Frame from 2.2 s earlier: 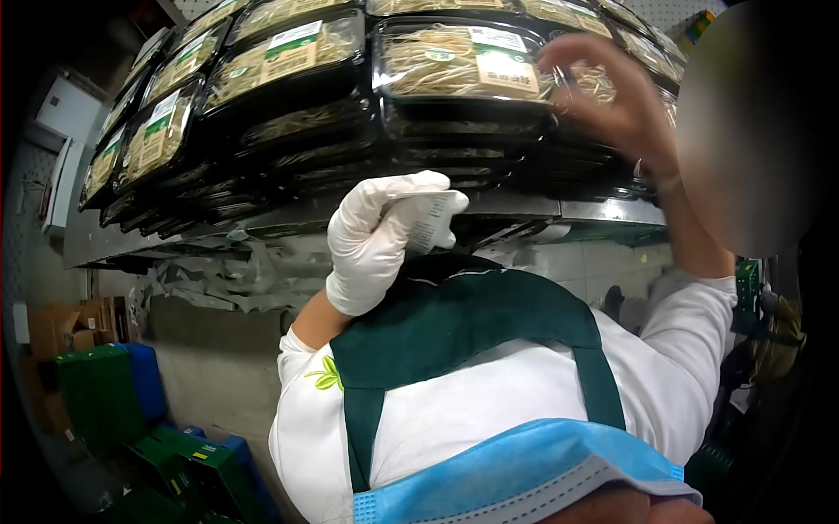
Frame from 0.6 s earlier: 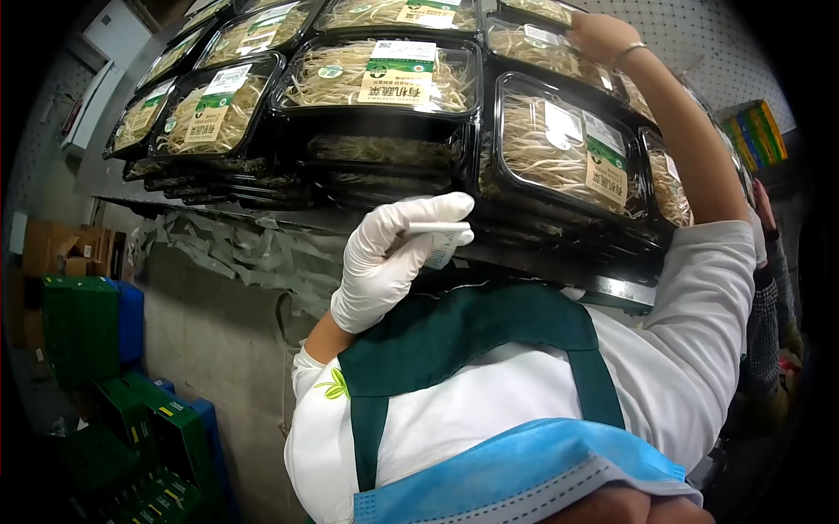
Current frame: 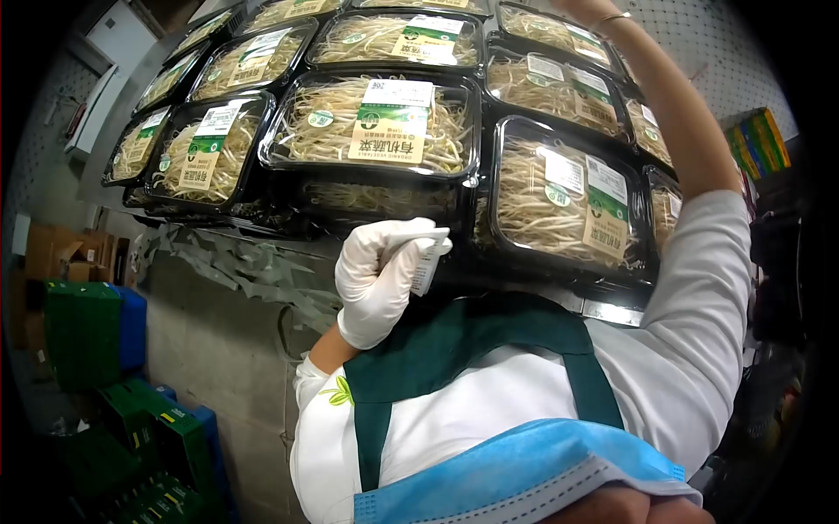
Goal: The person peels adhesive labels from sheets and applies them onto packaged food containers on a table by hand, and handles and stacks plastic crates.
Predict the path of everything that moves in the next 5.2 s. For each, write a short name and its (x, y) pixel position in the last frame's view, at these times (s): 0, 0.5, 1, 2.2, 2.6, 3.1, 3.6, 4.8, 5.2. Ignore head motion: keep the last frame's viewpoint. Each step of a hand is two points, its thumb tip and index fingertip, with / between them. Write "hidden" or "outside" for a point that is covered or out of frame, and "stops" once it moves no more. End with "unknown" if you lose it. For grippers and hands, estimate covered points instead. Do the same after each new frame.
white label backing strip: (427, 259) (399, 283) (239, 310) (224, 261) (218, 226) (225, 248) (234, 254) (135, 260) (138, 233)
small white adhesive label: hidden hidden (311, 85) (328, 97) (328, 97) (328, 97) (328, 97) hidden hidden
left hand: (425, 249)/(419, 231) (388, 275)/(388, 263) (240, 305)/(236, 293) (214, 245)/(229, 236) (222, 234)/(230, 223) (230, 257)/(224, 243) (228, 251)/(230, 240) (131, 250)/(136, 238) (141, 236)/(135, 225)
right hand: outside (495, 54)/(494, 52) (308, 73)/(337, 66) (323, 41)/(357, 39) outside (411, 2)/outside (354, 46)/(363, 27) (163, 172)/(173, 123) (163, 97)/(173, 92)

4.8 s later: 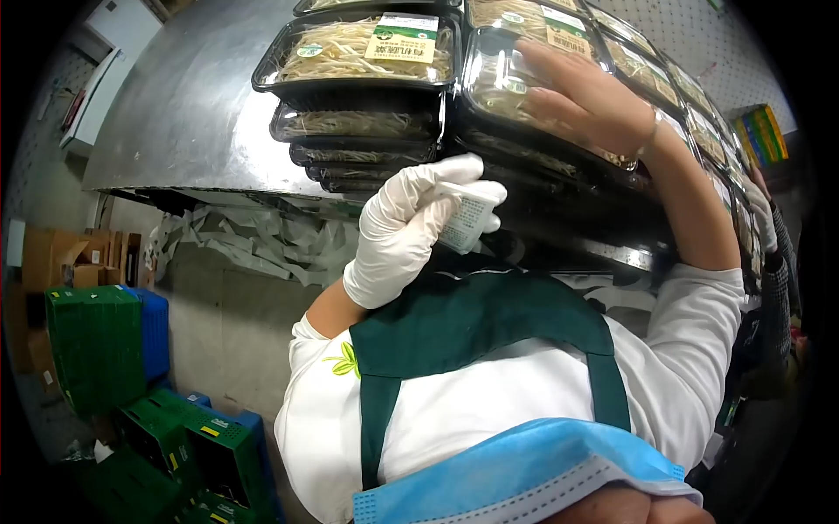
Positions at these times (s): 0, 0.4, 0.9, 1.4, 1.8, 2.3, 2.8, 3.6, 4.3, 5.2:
white label backing strip: (465, 217) (448, 172) (437, 164) (422, 166) (419, 173) (418, 192) (342, 203) (293, 211) (314, 199) (262, 252)
small white adhesive label: hidden hidden hidden hidden hidden hidden (360, 160) (342, 33) stops
small white adhesive label: hidden hidden hidden hidden hidden hidden hidden (321, 187) hidden outside
left hand: (456, 198)/(471, 178) (453, 177)/(445, 155) (432, 152)/(439, 120) (415, 152)/(415, 145) (409, 161)/(407, 155) (406, 177)/(416, 153) (358, 207)/(349, 197) (300, 211)/(291, 213) (301, 179)/(295, 177) (251, 238)/(239, 220)
right hand: (531, 99)/(523, 44) (504, 3)/(500, 4) (495, 21)/(489, 15) outside outside (501, 16)/(503, 0) (347, 148)/(352, 131) (308, 164)/(294, 159) (312, 66)/(309, 34) outside

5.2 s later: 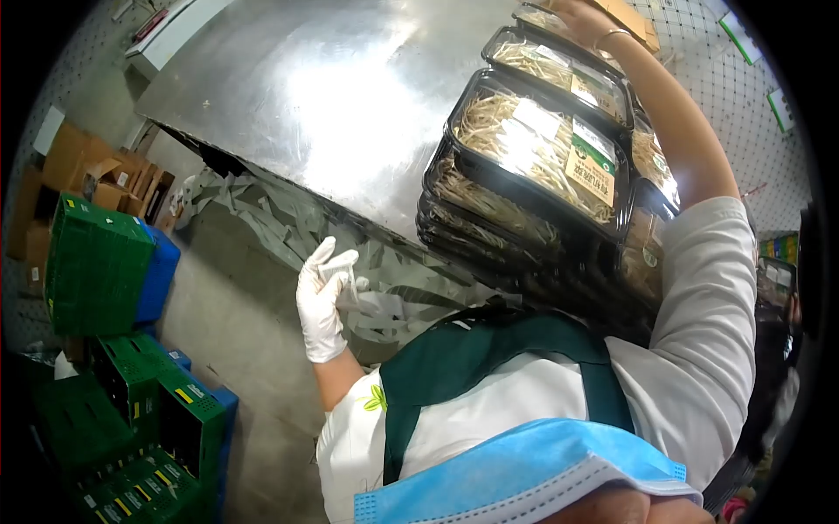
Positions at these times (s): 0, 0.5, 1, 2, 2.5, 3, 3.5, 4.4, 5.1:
white label backing strip: (351, 291) (370, 219) hidden hidden hidden hidden hidden hidden hidden
black tray of bean sprouts: (540, 144) (540, 144) (540, 144) (540, 144) (540, 144) (503, 188) (473, 312) outside outside
black tray of bean sprouts: (557, 72) (557, 72) (557, 72) (557, 72) (557, 72) (576, 66) (584, 183) outside outside
black tray of bean sprouts: (645, 242) (645, 242) (645, 242) (645, 242) (645, 242) (677, 262) outside outside outside
black tray of bean sprouts: (676, 181) (676, 181) (676, 181) (676, 181) (676, 181) (725, 194) outside outside outside
small white adhesive label: (660, 232) (660, 232) (660, 232) hidden hidden (673, 260) hidden hidden hidden
small white adhesive label: (551, 56) hidden hidden hidden hidden (541, 26) (519, 68) outside hidden
left hand: (345, 274)/(333, 246) (369, 198)/(367, 200) (380, 187)/(332, 187) (552, 84)/(537, 96) (545, 76)/(535, 93) (505, 36)/(507, 21) (559, 192)/(550, 172) outside outside
right hand: (551, 15)/(555, 12) (646, 196)/(635, 111) (595, 500)/(583, 479) (688, 205)/(690, 206) (700, 231)/(702, 221) (739, 192)/(739, 198) outside outside outside

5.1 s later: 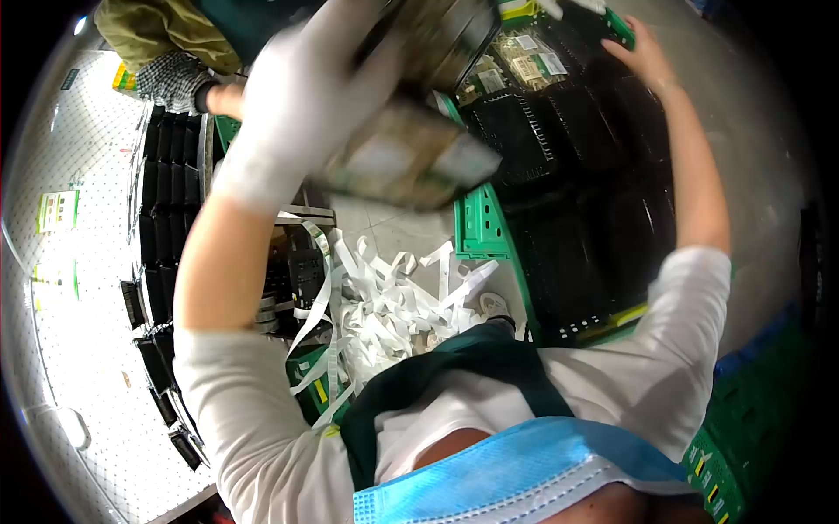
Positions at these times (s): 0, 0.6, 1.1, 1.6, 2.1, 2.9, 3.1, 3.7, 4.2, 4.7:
black tray of bean sprouts: (404, 157) (468, 60) (469, 226) hidden hidden hidden hidden hidden hidden hidden
black tray of bean sprouts: (439, 37) (542, 45) (566, 222) hidden hidden hidden hidden hidden hidden hidden
green folding crate: (481, 225) (481, 225) (481, 225) (481, 225) (481, 225) (543, 181) (547, 182) (525, 194) (538, 188) (517, 174)
left hand: (390, 35)/(374, 21) (554, 86)/(543, 70) (327, 282)/(330, 272) (320, 316)/(323, 316) (363, 345)/(362, 341) (399, 277)/(398, 274) (389, 294)/(391, 298) (537, 135)/(538, 126) (500, 177)/(498, 172) (421, 92)/(409, 98)
right hand: (606, 38)/(622, 11) (684, 360)/(704, 342) (341, 413)/(346, 395) (365, 402)/(374, 389) (422, 302)/(427, 286) (565, 175)/(558, 151) (567, 176)/(560, 153) (491, 282)/(484, 267) (610, 146)/(610, 135) (532, 241)/(542, 236)

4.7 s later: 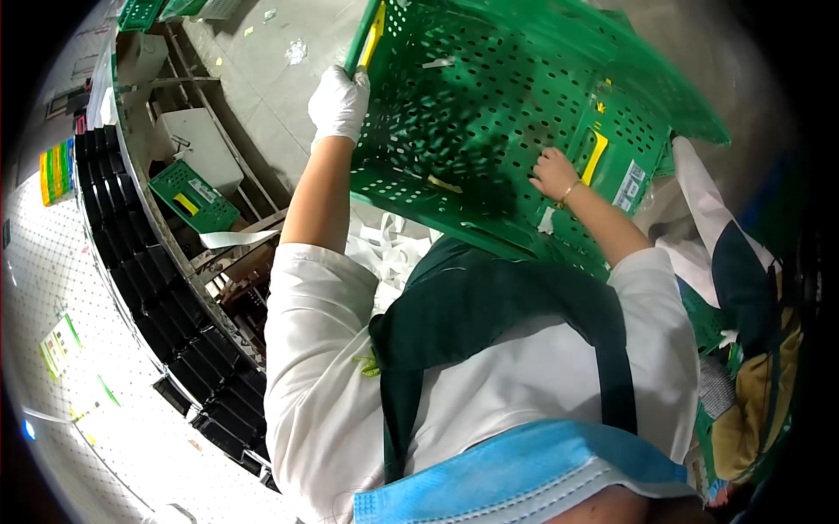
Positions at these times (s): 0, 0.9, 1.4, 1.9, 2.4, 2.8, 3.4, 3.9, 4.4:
black tray of bean sprouts: hidden hidden hidden (226, 460) (222, 425) (223, 449) (213, 428) (247, 424) (348, 298)
black tray of bean sprouts: hidden hidden hidden (221, 470) (214, 447) (217, 466) (185, 434) (207, 413) (250, 274)
black tray of bean sprouts: hidden hidden hidden (277, 514) (274, 501) (275, 501) (274, 511) (278, 495) (208, 495)
black tray of bean sprouts: hidden hidden hidden (251, 492) (240, 474) (240, 472) (279, 498) (298, 490) (237, 490)
green folding crate: (505, 131) (497, 159) (254, 366) stops
small white adhesive label: hidden hidden hidden hidden (222, 426) (229, 446) hidden hidden (337, 306)
left hand: (360, 72)/(347, 82) (339, 56)/(321, 68) (305, 332)/(262, 315) (273, 510)/(276, 508) (251, 484)/(253, 484) (255, 476)/(254, 478) (292, 508)/(294, 504) (282, 496)/(287, 495) (203, 495)/(211, 499)
right hand: (531, 182)/(540, 174) (659, 237)/(660, 215) (628, 195)/(635, 176) (229, 417)/(220, 415) (194, 433)/(188, 420) (196, 458)/(194, 451) (148, 418)/(141, 405) (188, 404)/(187, 395) (414, 363)/(421, 320)

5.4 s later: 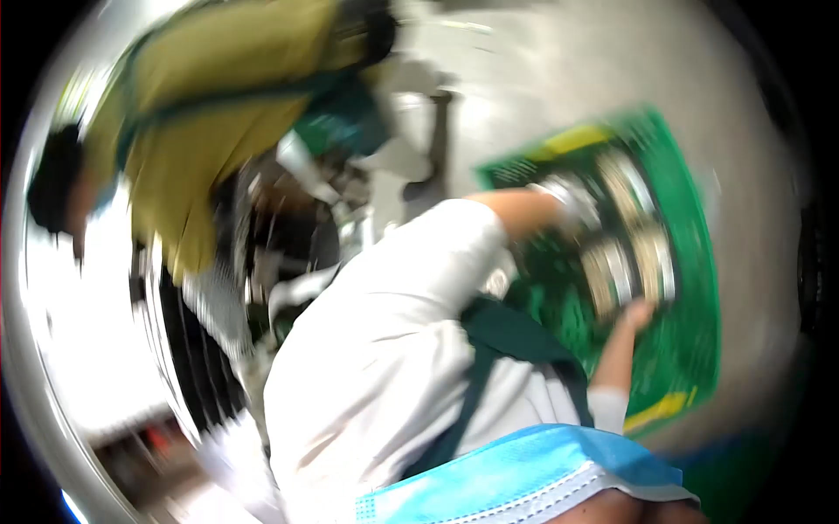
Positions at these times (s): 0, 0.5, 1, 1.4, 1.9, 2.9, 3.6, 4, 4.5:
white label backing strip: hidden hidden hidden hidden hidden (310, 236) (272, 412) (274, 425) (238, 436)
black tray of bean sprouts: (627, 187) hidden hidden hidden (606, 187) (606, 187) hidden hidden hidden
black tray of bean sprouts: hidden hidden (136, 290) (117, 292) (295, 220) (540, 219) hidden hidden hidden
black tray of bean sprouts: (133, 241) (133, 241) (133, 241) (121, 250) (545, 295) (565, 305) hidden hidden hidden
left hand: (575, 233)/(593, 222) (115, 323)/(119, 317) (133, 310)/(135, 312) (103, 312)/(102, 309) (223, 211)/(230, 196) (335, 278)/(335, 272) (271, 414)/(274, 418) (253, 432)/(257, 428) (226, 446)/(228, 443)
right hand: (646, 295)/(645, 300) (443, 169)/(452, 152) (124, 225)/(130, 207) (114, 224)/(114, 213) (575, 376)/(604, 369) (562, 240)/(561, 245) (561, 185)/(573, 186) (270, 294)/(270, 281) (230, 341)/(228, 337)

